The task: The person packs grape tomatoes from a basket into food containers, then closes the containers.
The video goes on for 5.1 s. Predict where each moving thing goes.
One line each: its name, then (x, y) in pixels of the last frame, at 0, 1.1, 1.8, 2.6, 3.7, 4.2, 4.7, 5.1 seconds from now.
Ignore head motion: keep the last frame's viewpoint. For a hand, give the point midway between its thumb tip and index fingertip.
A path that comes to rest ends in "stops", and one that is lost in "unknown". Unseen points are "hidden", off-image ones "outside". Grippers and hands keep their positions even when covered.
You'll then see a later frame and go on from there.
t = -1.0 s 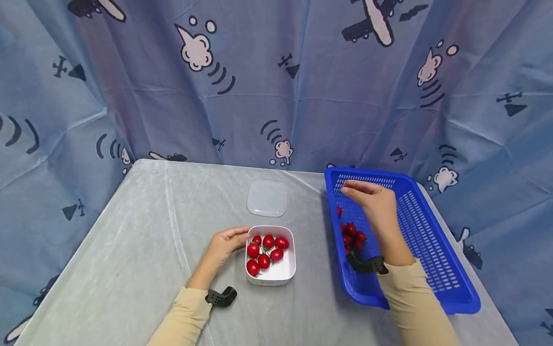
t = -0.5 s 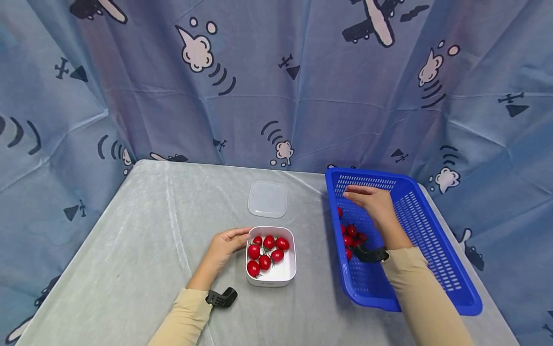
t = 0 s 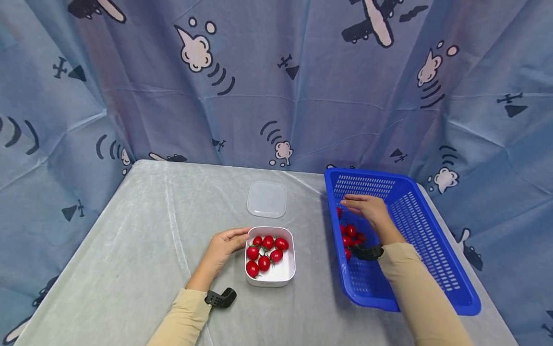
red grape tomato: (339, 212) hidden (347, 198) (339, 203) (282, 232) (269, 243) (266, 246) (263, 248)
right hand: (352, 198) (345, 208) (357, 193) (349, 197) (293, 228) (279, 239) (275, 244) (273, 245)

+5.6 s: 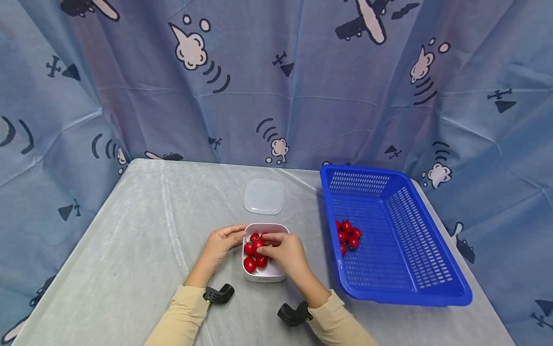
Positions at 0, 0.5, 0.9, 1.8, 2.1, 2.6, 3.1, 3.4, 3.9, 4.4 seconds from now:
red grape tomato: (346, 226) (346, 226) (346, 226) (346, 226) (346, 226) (346, 226) (346, 226) (347, 227) (348, 226) (351, 202)
right hand: (270, 243) (287, 227) (311, 214) (358, 199) (360, 204) (358, 214) (356, 217) (354, 218) (355, 219) (360, 195)

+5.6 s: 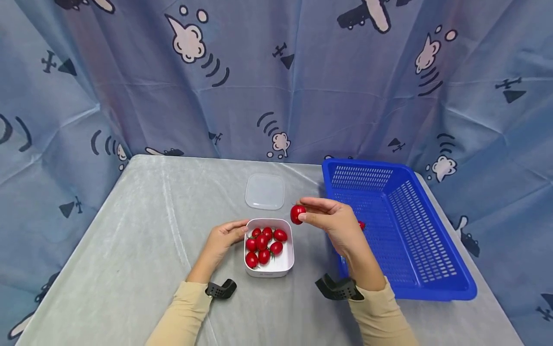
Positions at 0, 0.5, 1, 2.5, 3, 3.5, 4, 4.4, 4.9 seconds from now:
red grape tomato: (298, 214) (280, 229) (274, 234) (284, 244) stops
right hand: (309, 208) (292, 222) (284, 228) (296, 223) (344, 200) (365, 197) (371, 200) (369, 213) (366, 220)

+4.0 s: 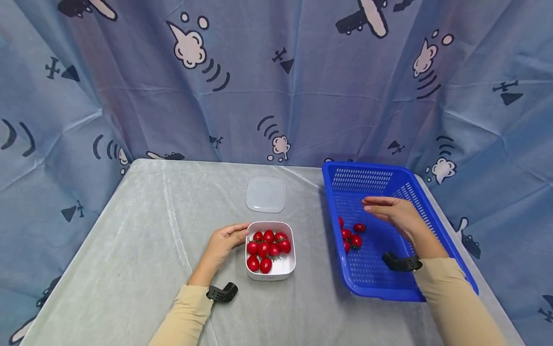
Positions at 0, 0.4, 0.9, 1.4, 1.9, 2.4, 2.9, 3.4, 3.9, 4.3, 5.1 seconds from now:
red grape tomato: (359, 228) (359, 228) (359, 228) (358, 224) (357, 190) (323, 191) (298, 200) (287, 208) (276, 232) (270, 246) (263, 258)
right hand: (371, 202) (369, 215) (366, 222) (365, 219) (365, 187) (334, 188) (310, 197) (299, 205) (287, 227) (279, 241) (272, 255)

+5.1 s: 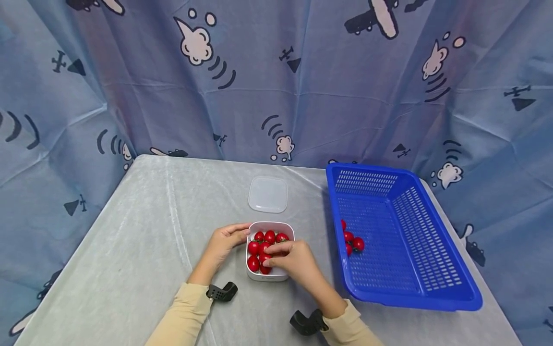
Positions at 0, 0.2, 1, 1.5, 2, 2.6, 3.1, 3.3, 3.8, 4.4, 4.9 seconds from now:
red grape tomato: (343, 225) (343, 225) (343, 225) (343, 225) (343, 225) (343, 225) (343, 225) (346, 228) (345, 226) (357, 203) (340, 208)
right hand: (273, 256) (272, 258) (312, 230) (351, 207) (361, 203) (356, 209) (351, 220) (350, 221) (349, 219) (366, 197) (351, 201)

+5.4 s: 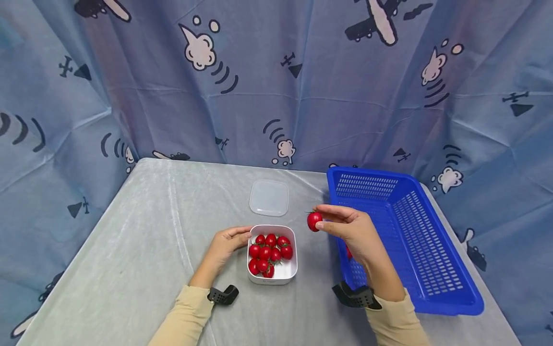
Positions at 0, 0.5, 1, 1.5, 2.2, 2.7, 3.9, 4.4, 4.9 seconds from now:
red grape tomato: (314, 221) (298, 229) (284, 245) (277, 253) (274, 260) (273, 263) (285, 271) stops
right hand: (325, 215) (310, 224) (294, 240) (286, 248) (282, 256) (281, 259) (363, 217) (376, 219) (375, 226)

